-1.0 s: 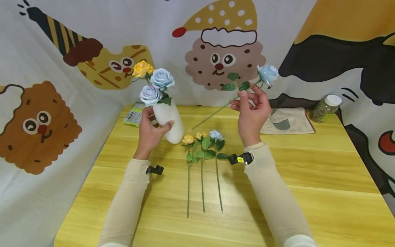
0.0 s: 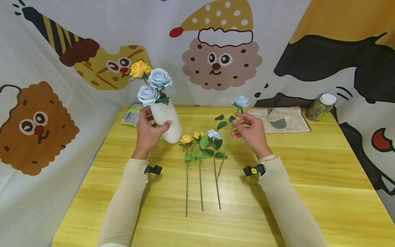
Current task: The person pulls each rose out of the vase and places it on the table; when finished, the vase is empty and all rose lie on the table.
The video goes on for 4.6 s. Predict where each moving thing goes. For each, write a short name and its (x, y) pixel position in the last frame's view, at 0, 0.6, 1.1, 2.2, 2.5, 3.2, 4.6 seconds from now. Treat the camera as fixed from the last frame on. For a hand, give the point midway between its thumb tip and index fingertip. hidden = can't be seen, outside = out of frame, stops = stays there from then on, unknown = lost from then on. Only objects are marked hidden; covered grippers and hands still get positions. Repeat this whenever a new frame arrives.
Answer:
light blue rose: (240, 102) (228, 127) (225, 135) (226, 139) stops
right hand: (235, 118) (230, 140) (227, 149) (230, 146) (224, 135) (199, 110) (161, 90)

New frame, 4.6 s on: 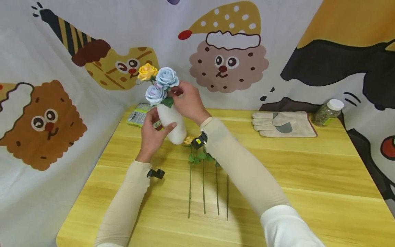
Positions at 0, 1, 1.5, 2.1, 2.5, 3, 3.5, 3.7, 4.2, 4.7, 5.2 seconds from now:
light blue rose: (167, 78) (197, 55) (219, 51) (256, 50) (276, 64) (276, 80) (263, 105) (256, 112) (249, 130) (247, 141) (245, 143)
right hand: (168, 91) (186, 71) (201, 69) (230, 63) (250, 73) (255, 93) (252, 119) (250, 128) (249, 144) (248, 154) (248, 157)

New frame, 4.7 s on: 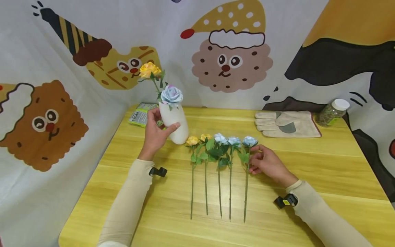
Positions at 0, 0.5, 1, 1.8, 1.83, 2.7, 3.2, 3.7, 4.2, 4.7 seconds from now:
blue-lilac rose: (172, 96) (172, 96) (172, 96) (172, 96) (172, 96) (172, 96) (172, 96) (166, 97) (163, 96) (173, 81)
right hand: (251, 155) (251, 157) (254, 151) (239, 137) (238, 136) (204, 119) (183, 105) (173, 101) (169, 100) (175, 84)

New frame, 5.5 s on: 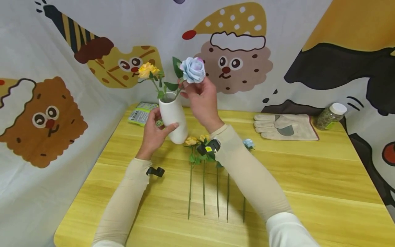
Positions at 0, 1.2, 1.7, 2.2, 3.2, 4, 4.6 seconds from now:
blue-lilac rose: (193, 70) (274, 63) (265, 76) (252, 94) (266, 127) (265, 143) (263, 143)
right hand: (185, 78) (256, 69) (253, 86) (246, 107) (266, 139) (267, 153) (267, 153)

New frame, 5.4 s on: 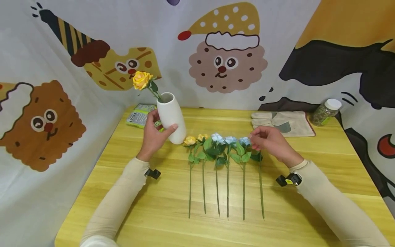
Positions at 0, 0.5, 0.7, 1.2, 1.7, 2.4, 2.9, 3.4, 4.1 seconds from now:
yellow rose: (142, 80) (142, 80) (142, 80) (142, 80) (142, 80) (146, 78) (176, 69) (204, 55) (256, 68)
right hand: (251, 137) (221, 125) (213, 120) (184, 104) (157, 93) (153, 90) (175, 82) (193, 69) (239, 71)

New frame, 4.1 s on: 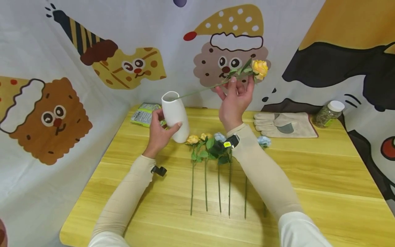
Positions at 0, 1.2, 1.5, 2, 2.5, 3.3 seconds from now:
yellow rose: (259, 69) (257, 100) (259, 106) (270, 122) (282, 134) (277, 140)
right hand: (243, 71) (254, 113) (259, 121) (274, 136) (285, 151) (281, 157)

